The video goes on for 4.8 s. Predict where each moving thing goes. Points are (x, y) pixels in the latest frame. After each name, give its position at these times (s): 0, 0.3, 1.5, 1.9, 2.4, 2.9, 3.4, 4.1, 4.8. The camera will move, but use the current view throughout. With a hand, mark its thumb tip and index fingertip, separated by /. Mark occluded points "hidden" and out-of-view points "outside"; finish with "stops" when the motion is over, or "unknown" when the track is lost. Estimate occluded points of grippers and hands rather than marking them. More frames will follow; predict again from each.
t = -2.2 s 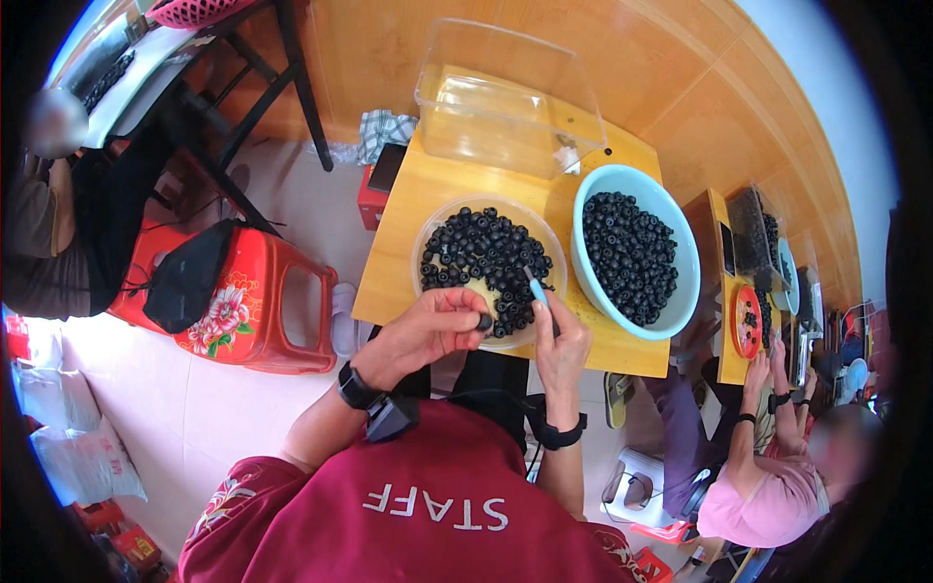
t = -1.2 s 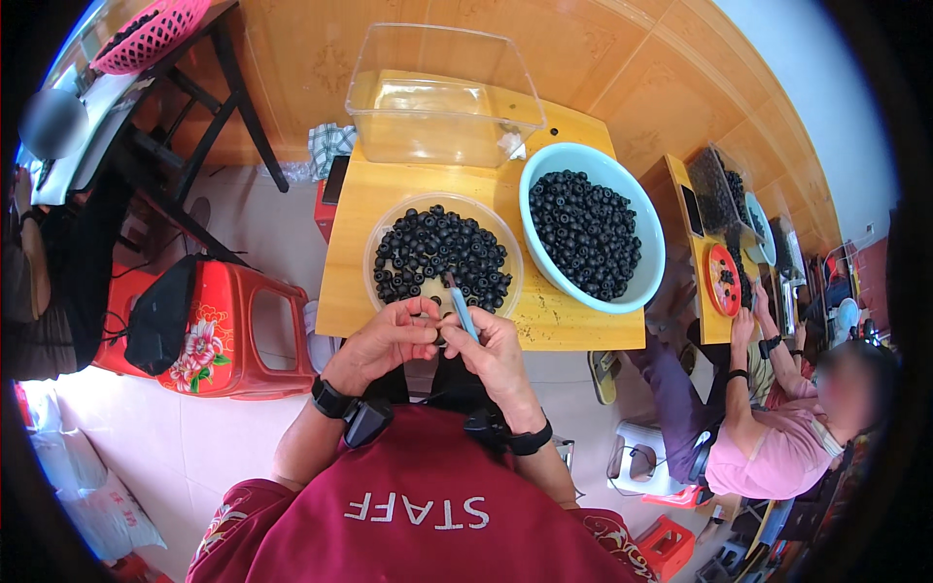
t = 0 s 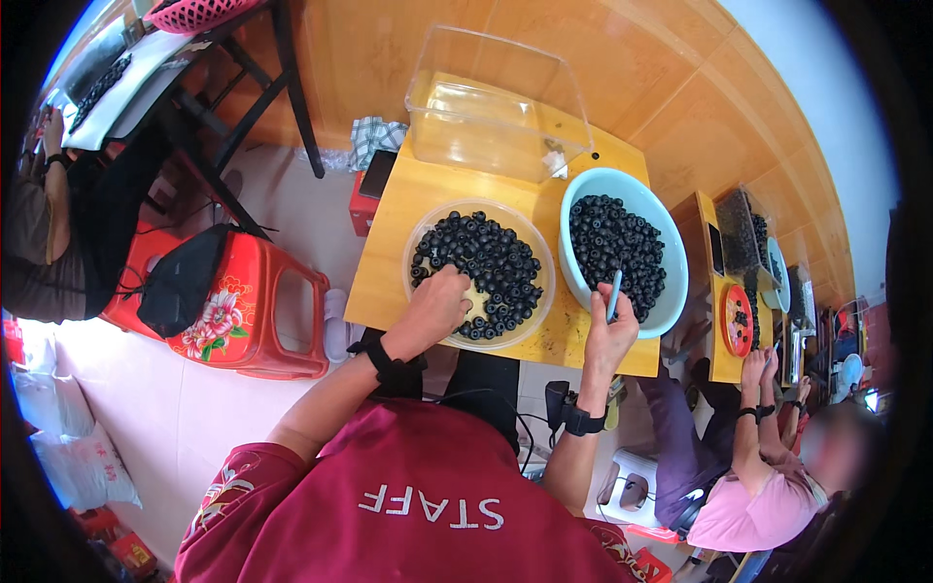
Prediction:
small knife with light blue handle: (615, 289) (610, 303) (489, 323) (495, 306) (519, 318) (492, 330) (631, 265) (634, 290) (584, 299)
small black fruit: hidden hidden (470, 305) (467, 305) (477, 311) (479, 336) hidden hidden hidden
left hand: (466, 301)/(464, 292) (467, 310)/(468, 295) (460, 300)/(466, 291) (460, 303)/(463, 296) (469, 309)/(471, 300) (472, 330)/(473, 324) (451, 317)/(451, 314) (475, 317)/(482, 309) (475, 293)/(477, 284)
right hand: (597, 296)/(602, 289) (592, 308)/(594, 302) (489, 331)/(494, 320) (501, 318)/(504, 307) (500, 329)/(504, 310) (481, 337)/(488, 329) (601, 272)/(605, 261) (605, 286)/(604, 280) (566, 304)/(572, 293)

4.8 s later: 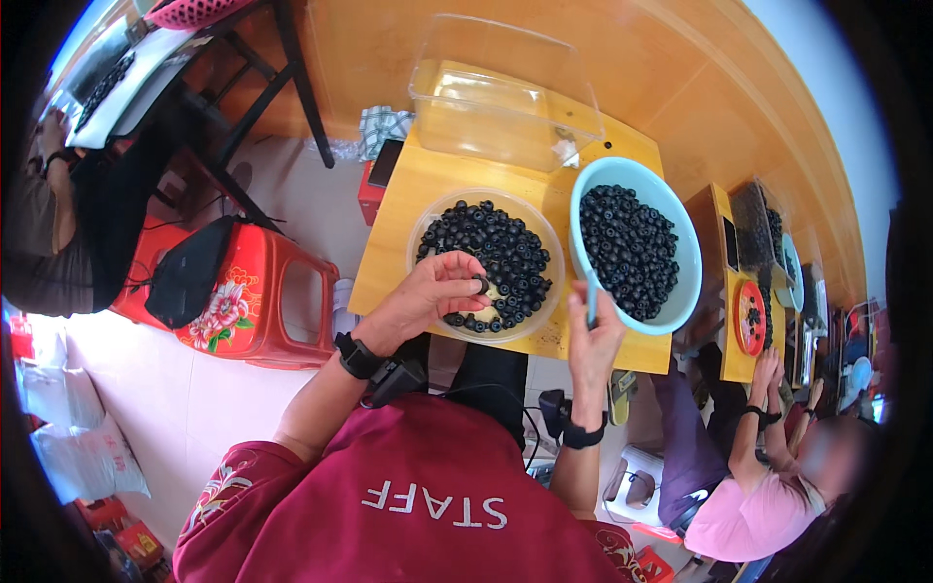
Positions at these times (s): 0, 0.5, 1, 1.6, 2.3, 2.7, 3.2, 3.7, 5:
small knife with light blue handle: (592, 291) (505, 321) (503, 319) (517, 301) (520, 314) (491, 334) (658, 259) (621, 278) (505, 329)
small black fruit: (480, 284) (482, 296) (482, 299) (488, 305) (486, 304) hidden hidden hidden hidden
left hand: (479, 285)/(482, 275) (470, 288)/(482, 282) (471, 291)/(478, 284) (476, 299)/(482, 292) (479, 299)/(483, 290) (477, 326)/(477, 316) (437, 281)/(438, 271) (451, 281)/(460, 276) (476, 302)/(481, 291)
right hand: (573, 297)/(580, 286) (506, 327)/(508, 314) (502, 327)/(506, 314) (519, 313)/(519, 299) (516, 322)/(523, 305) (474, 339)/(479, 317) (643, 266)/(658, 249) (618, 288)/(623, 288) (507, 337)/(510, 319)

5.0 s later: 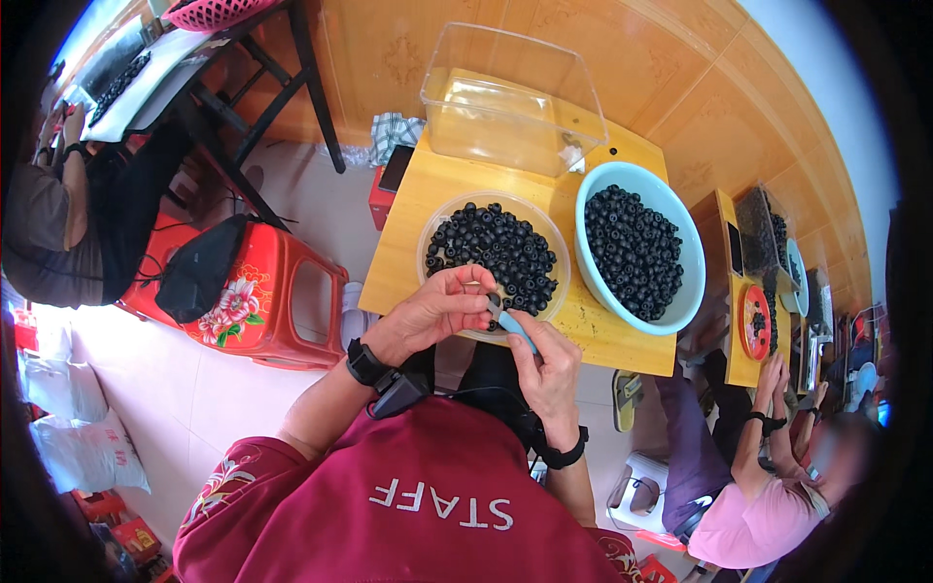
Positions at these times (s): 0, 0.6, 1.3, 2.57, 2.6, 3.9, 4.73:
small knife with light blue handle: (512, 325) (511, 325) (522, 311) (651, 274) (643, 278) (555, 303) (506, 321)
small black fruit: (493, 300) (491, 303) (495, 320) hidden hidden hidden hidden
left hand: (484, 298)/(489, 287) (480, 299)/(485, 291) (485, 315)/(487, 303) (441, 275)/(440, 269) (438, 272)/(437, 265) (476, 291)/(485, 280) (475, 296)/(480, 286)
right hand: (514, 333)/(517, 315) (511, 333)/(515, 314) (494, 334)/(502, 304) (635, 278)/(644, 269) (630, 286)/(636, 278) (554, 316)/(560, 299) (503, 328)/(508, 312)

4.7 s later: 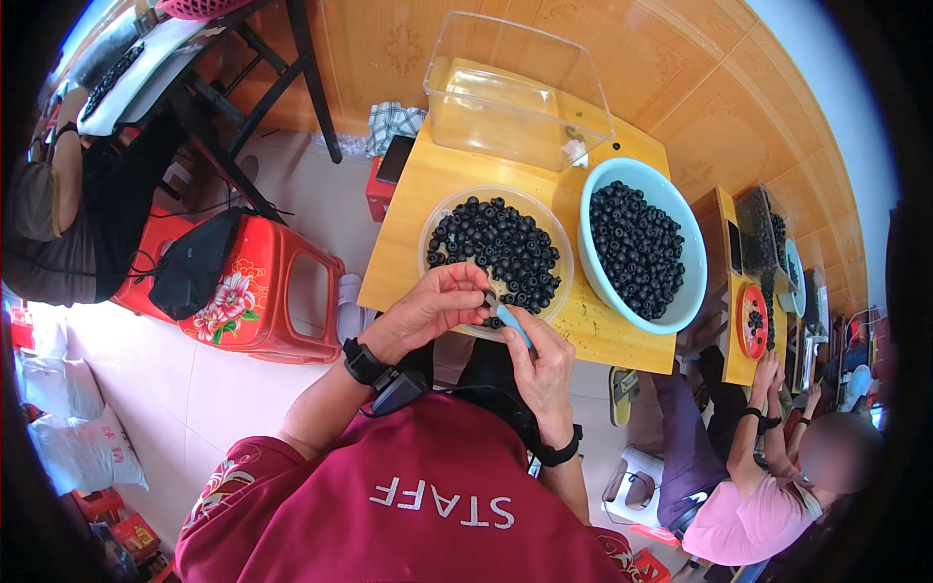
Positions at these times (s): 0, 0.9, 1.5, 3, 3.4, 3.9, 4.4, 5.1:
small knife with light blue handle: (510, 321) (523, 296) (506, 327) (511, 324) (652, 257) (803, 443) (729, 527) (759, 367)
small black fruit: (488, 299) (482, 315) (487, 304) (497, 323) hidden hidden hidden hidden
left hand: (479, 295)/(484, 285) (476, 307)/(479, 300) (476, 299)/(480, 288) (486, 315)/(484, 307) (470, 308)/(476, 298) (731, 351)/outside unknown
right hand: (507, 327)/(512, 311) (525, 316)/(527, 303) (507, 338)/(511, 320) (485, 331)/(496, 313) (632, 257)/(655, 241) (844, 471)/(878, 313) (825, 421)/(869, 308) (772, 350)/(771, 285)

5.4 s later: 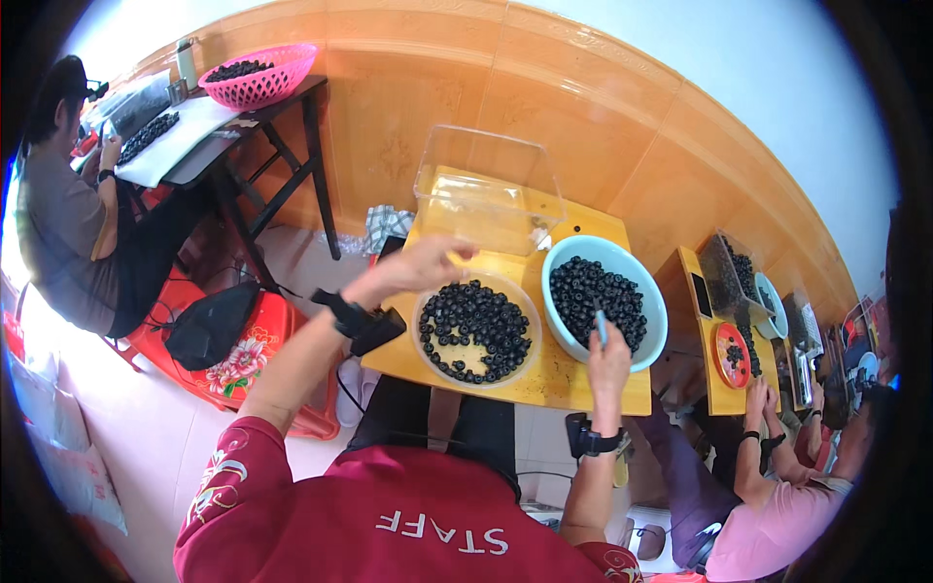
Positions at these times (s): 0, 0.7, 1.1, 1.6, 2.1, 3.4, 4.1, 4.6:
small knife with light blue handle: (601, 325) (582, 330) (578, 333) (580, 335) (582, 337) (583, 336) (502, 362) (492, 364)
small black fruit: hidden hidden hidden hidden hidden (456, 345) (476, 344) (476, 347)
left hand: (466, 277)/(474, 252) (454, 349)/(477, 335) (493, 319)/(513, 308) (459, 349)/(475, 341) (453, 348)/(458, 338) (458, 345)/(465, 341) (468, 343)/(474, 331) (467, 346)/(470, 338)
right hand: (597, 334)/(603, 322) (583, 346)/(588, 335) (580, 349)/(585, 337) (581, 352)/(586, 339) (583, 352)/(587, 339) (584, 351)/(588, 339) (500, 371)/(502, 352) (491, 374)/(494, 355)

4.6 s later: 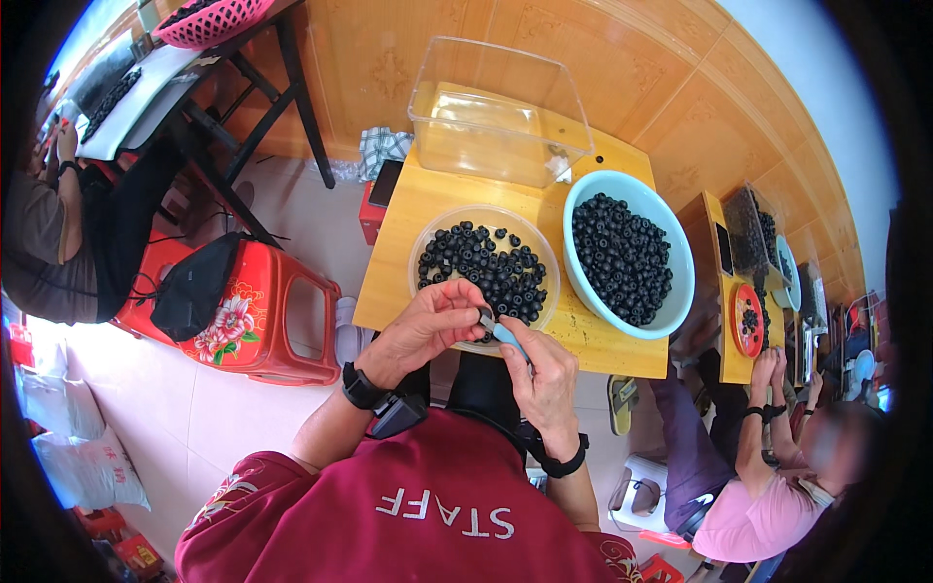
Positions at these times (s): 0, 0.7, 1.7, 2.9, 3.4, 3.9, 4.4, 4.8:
small knife with light blue handle: (504, 334) (525, 308) (516, 337) (571, 330) (540, 326) (504, 333) stops
small black fruit: (485, 313) (476, 324) (495, 340) hidden hidden hidden hidden hidden
left hand: (475, 312)/(478, 301) (467, 317)/(468, 311) (484, 332)/(488, 329) (477, 293)/(480, 286) (480, 294)/(496, 287) (477, 304)/(488, 298) stops
right hand: (503, 345)/(508, 322) (529, 317)/(531, 304) (490, 344)/(496, 332) (559, 331)/(560, 329) (530, 331)/(530, 326) (509, 342)/(511, 325) (504, 342)/(508, 327) (506, 340)/(511, 320)

